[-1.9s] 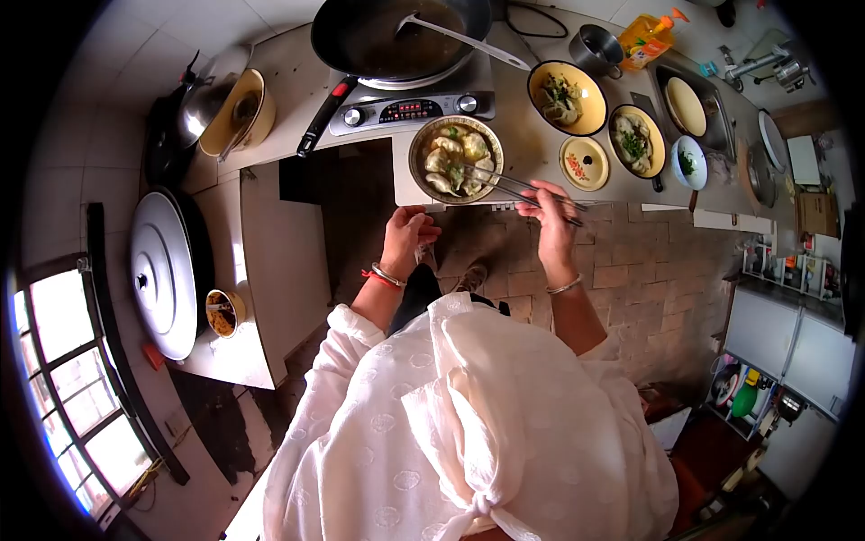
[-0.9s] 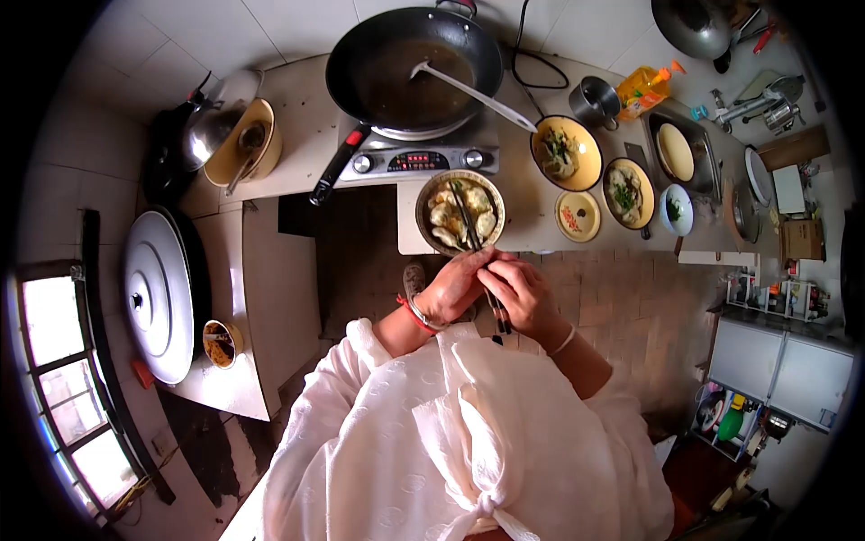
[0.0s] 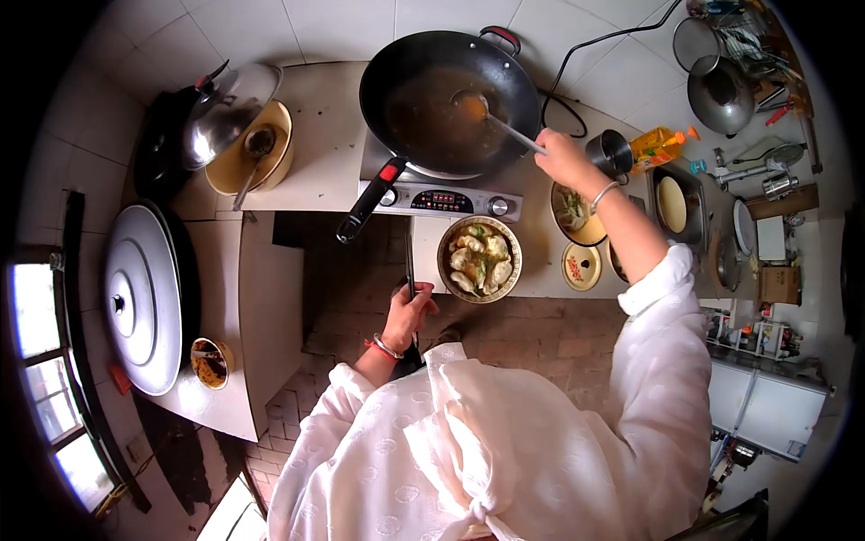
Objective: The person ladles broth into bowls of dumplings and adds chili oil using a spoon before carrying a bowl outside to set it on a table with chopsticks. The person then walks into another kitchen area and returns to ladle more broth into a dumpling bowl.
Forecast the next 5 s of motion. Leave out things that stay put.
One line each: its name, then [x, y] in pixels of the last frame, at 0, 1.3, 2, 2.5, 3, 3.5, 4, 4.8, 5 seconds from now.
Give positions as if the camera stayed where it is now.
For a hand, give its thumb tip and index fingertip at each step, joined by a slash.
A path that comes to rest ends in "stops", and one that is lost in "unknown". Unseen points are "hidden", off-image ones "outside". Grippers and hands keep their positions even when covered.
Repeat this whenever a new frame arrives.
pair of dark chopsticks: [411, 281] [405, 309] [413, 344] [408, 351] [425, 340] [419, 314] [503, 284] [587, 291] [574, 299]
long metal ladle: [511, 131] [581, 185] [551, 284] [553, 284] [574, 201] [508, 140] [522, 163] stops
yellow enamel bowl full of dumplings with herbs and chili: [618, 260] [618, 260] [618, 260] [618, 260] [618, 260] [618, 260] [618, 260] [652, 250] [627, 258]
left hand: [427, 290]/[431, 289] [420, 305]/[430, 307] [429, 342]/[438, 342] [425, 346]/[437, 355] [443, 342]/[451, 360] [439, 308]/[451, 320] [530, 302]/[533, 305] [605, 295]/[604, 291] [590, 296]/[591, 291]
right hand: [539, 154]/[544, 147] [641, 210]/[621, 199] [583, 317]/[573, 295] [583, 339]/[581, 313] [601, 248]/[592, 224] [537, 182]/[531, 164] [606, 236]/[604, 237] [664, 277]/[654, 273] [655, 277]/[641, 274]

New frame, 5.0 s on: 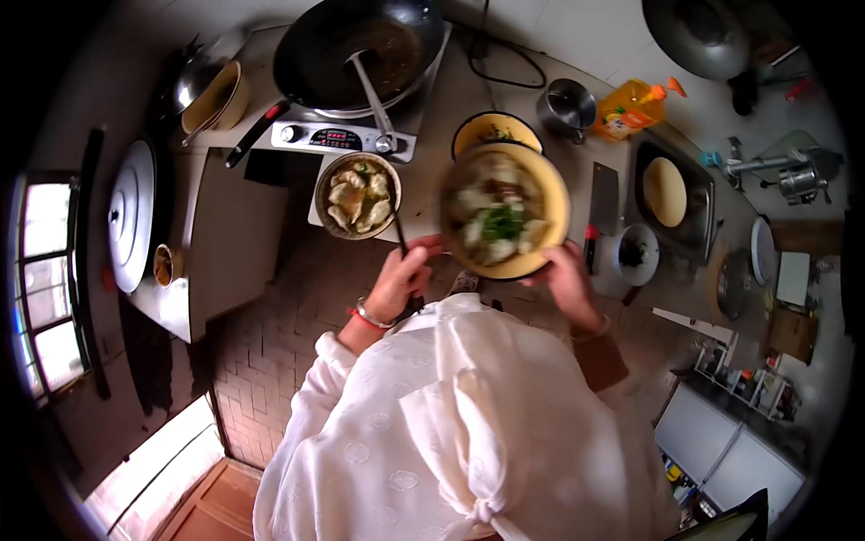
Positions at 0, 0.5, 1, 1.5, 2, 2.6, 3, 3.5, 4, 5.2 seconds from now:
pair of dark chopsticks: [403, 246] hidden hidden hidden hidden hidden hidden [281, 243] hidden [283, 246]
long metal ladle: [370, 97] [370, 97] [354, 89] [378, 60] [379, 79] [318, 56] [310, 130] [327, 79] [376, 67] [308, 129]
yellow enamel bowl full of dumplings with herbs and chili: [503, 212] [296, 223] [261, 188] [240, 170] [286, 143] [269, 145] [275, 152] stops
left hand: [419, 246]/[441, 245] [261, 282]/[295, 251] [250, 233]/[273, 225] [227, 216]/[251, 206] [270, 183]/[291, 180] [257, 177]/[270, 194] [263, 183]/[278, 197] [261, 189]/[276, 203] [260, 192]/[279, 193] [263, 189]/[274, 208]
right hand: [546, 246]/[528, 239] [350, 209]/[346, 220] [356, 134]/[376, 111] [406, 78]/[407, 72] [399, 73]/[397, 75] [330, 44]/[339, 46] [324, 154]/[334, 138] [356, 119]/[359, 102] [390, 87]/[389, 81] [339, 163]/[339, 147]

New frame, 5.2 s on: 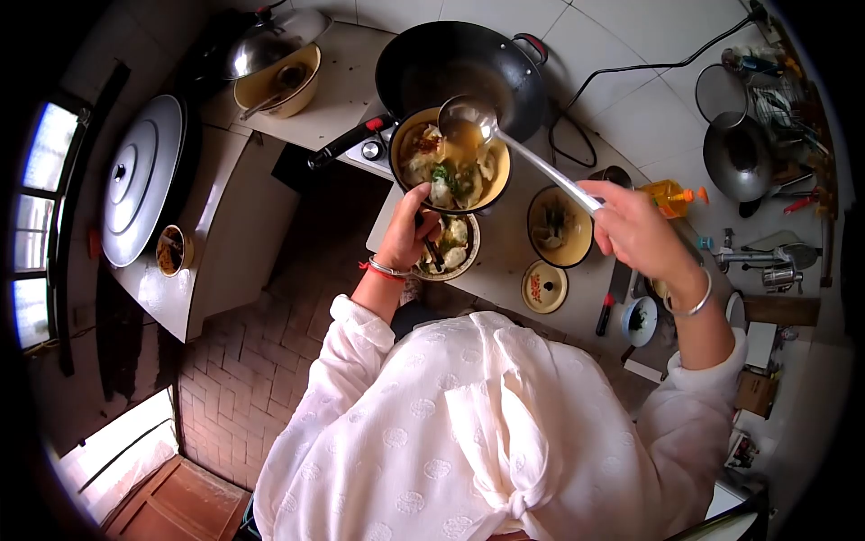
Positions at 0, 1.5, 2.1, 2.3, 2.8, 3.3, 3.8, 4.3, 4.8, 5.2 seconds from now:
pair of dark chopsticks: [431, 253] [439, 242] [436, 253] [443, 250] [436, 247] [429, 244] [423, 241] [441, 252] [436, 278] [433, 297]
long metal ladle: [532, 160] [575, 98] [591, 150] [613, 117] [556, 105] [520, 107] [531, 98] [593, 138] [583, 107] [548, 104]
yellow enamel bowl full of dumplings with herbs and chili: [450, 161] [439, 159] [467, 156] [469, 157] [446, 155] [425, 159] [442, 151] [465, 163] [457, 182] [437, 202]
left hand: [422, 188]/[428, 211] [411, 186]/[424, 201] [435, 178]/[440, 202] [437, 181]/[446, 198] [414, 186]/[429, 192] [398, 191]/[414, 202] [411, 177]/[424, 192] [434, 187]/[446, 201] [424, 212]/[439, 220] [402, 236]/[421, 237]
right hand: [600, 213]/[578, 194] [595, 123]/[573, 116] [622, 215]/[600, 193] [638, 222]/[625, 188] [569, 148]/[564, 137] [549, 139]/[535, 135] [610, 165]/[584, 153] [627, 212]/[602, 194] [584, 146]/[571, 133] [538, 146]/[538, 131]

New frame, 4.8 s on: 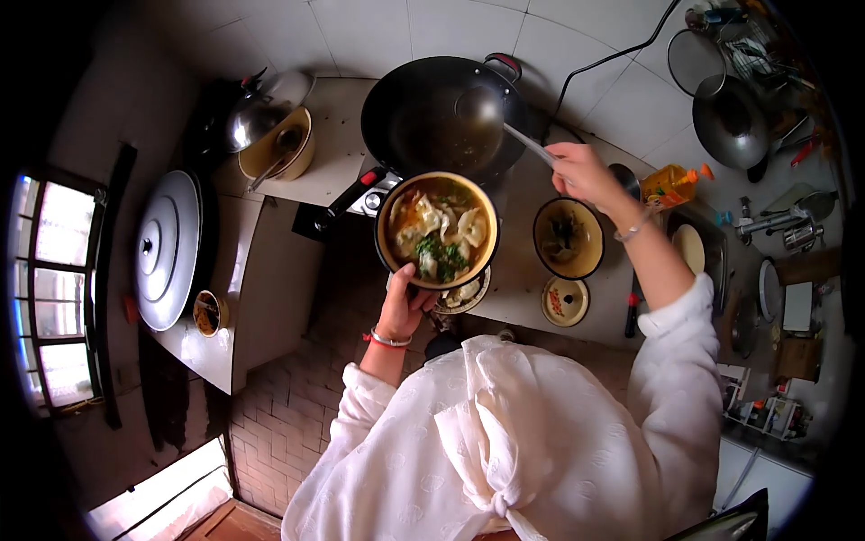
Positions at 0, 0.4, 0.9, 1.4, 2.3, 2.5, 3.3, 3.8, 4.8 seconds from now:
pair of dark chopsticks: [431, 323] [432, 340] hidden hidden [509, 283] [489, 249] [595, 304] [596, 283] [579, 282]
long metal ladle: [523, 139] [475, 136] [394, 120] stops
yellow enamel bowl full of dumplings with herbs and chili: [437, 230] [417, 253] [431, 251] [544, 275] [554, 251] stops
left hand: [409, 265]/[426, 269] [394, 290]/[415, 286] [394, 283]/[417, 280] [514, 284]/[512, 292] [528, 282]/[527, 300] [503, 253]/[522, 278] [515, 281]/[530, 291] [467, 288]/[480, 293] [440, 285]/[451, 287]
right hand: [555, 165]/[541, 154] [516, 172]/[513, 157] [542, 276]/[531, 267] [576, 320]/[565, 317] [582, 285]/[572, 286] [555, 303]/[556, 294] [602, 304]/[599, 295] [607, 278]/[599, 276] [588, 280]/[582, 274]

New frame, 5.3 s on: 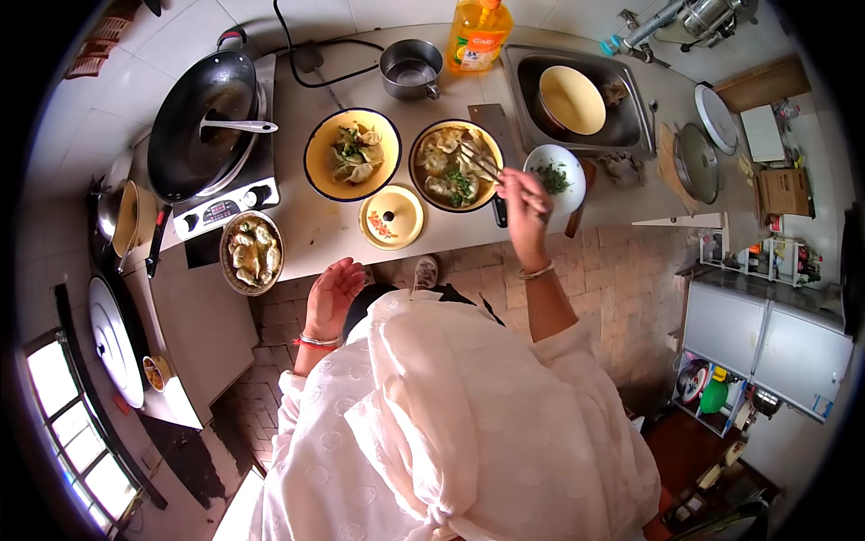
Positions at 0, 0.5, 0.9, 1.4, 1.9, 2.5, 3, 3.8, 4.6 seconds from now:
pair of dark chopsticks: [497, 176] [499, 238] [513, 198] [480, 168] hidden hidden hidden [369, 200] [369, 200]
long metal ladle: [236, 124] [236, 124] [236, 124] [236, 124] [236, 124] [216, 121] [233, 122] [177, 147] [150, 195]
yellow enamel bowl with a few dumplings: [351, 154] [351, 154] [351, 154] [351, 154] [351, 154] [353, 163] [306, 182] [186, 238] [186, 234]
left hand: [334, 265]/[349, 262] [324, 273]/[337, 269] [309, 286]/[322, 280] [281, 325]/[289, 316] [298, 284]/[311, 277] [344, 197]/[343, 174] [283, 224]/[286, 195] [176, 281]/[182, 254] [177, 275]/[187, 255]
right hand: [509, 179]/[504, 173] [479, 227]/[478, 217] [508, 184]/[504, 172] [492, 198]/[474, 181] [279, 134]/[271, 118] [245, 127]/[235, 117] [242, 114]/[243, 111] [169, 126]/[178, 130] [164, 202]/[149, 192]

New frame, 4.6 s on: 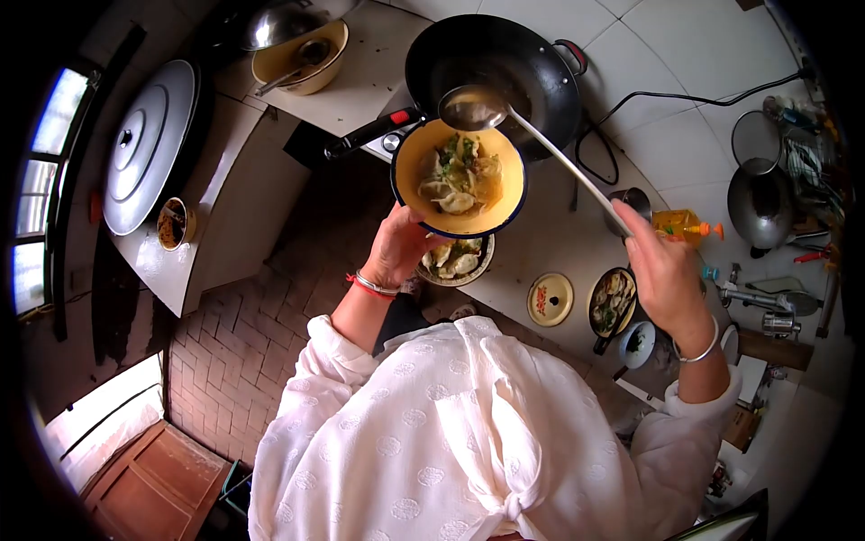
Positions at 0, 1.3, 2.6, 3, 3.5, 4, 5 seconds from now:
long metal ladle: [551, 149] [546, 127] [579, 131] [540, 120] [546, 127] [585, 173] [539, 110]
yellow enamel bowl with a few dumplings: [458, 176] [427, 177] [462, 159] [431, 179] [446, 181] [488, 164] [454, 181]
left hand: [421, 208]/[438, 194] [392, 225]/[408, 204] [430, 207]/[442, 181] [402, 229]/[415, 207] [414, 227]/[429, 203] [451, 201]/[465, 188] [404, 231]/[426, 206]
right hand: [632, 241]/[621, 201] [604, 147]/[582, 141] [622, 190]/[610, 173] [567, 159]/[565, 145] [592, 162]/[576, 151] [646, 235]/[628, 213] [578, 166]/[567, 139]

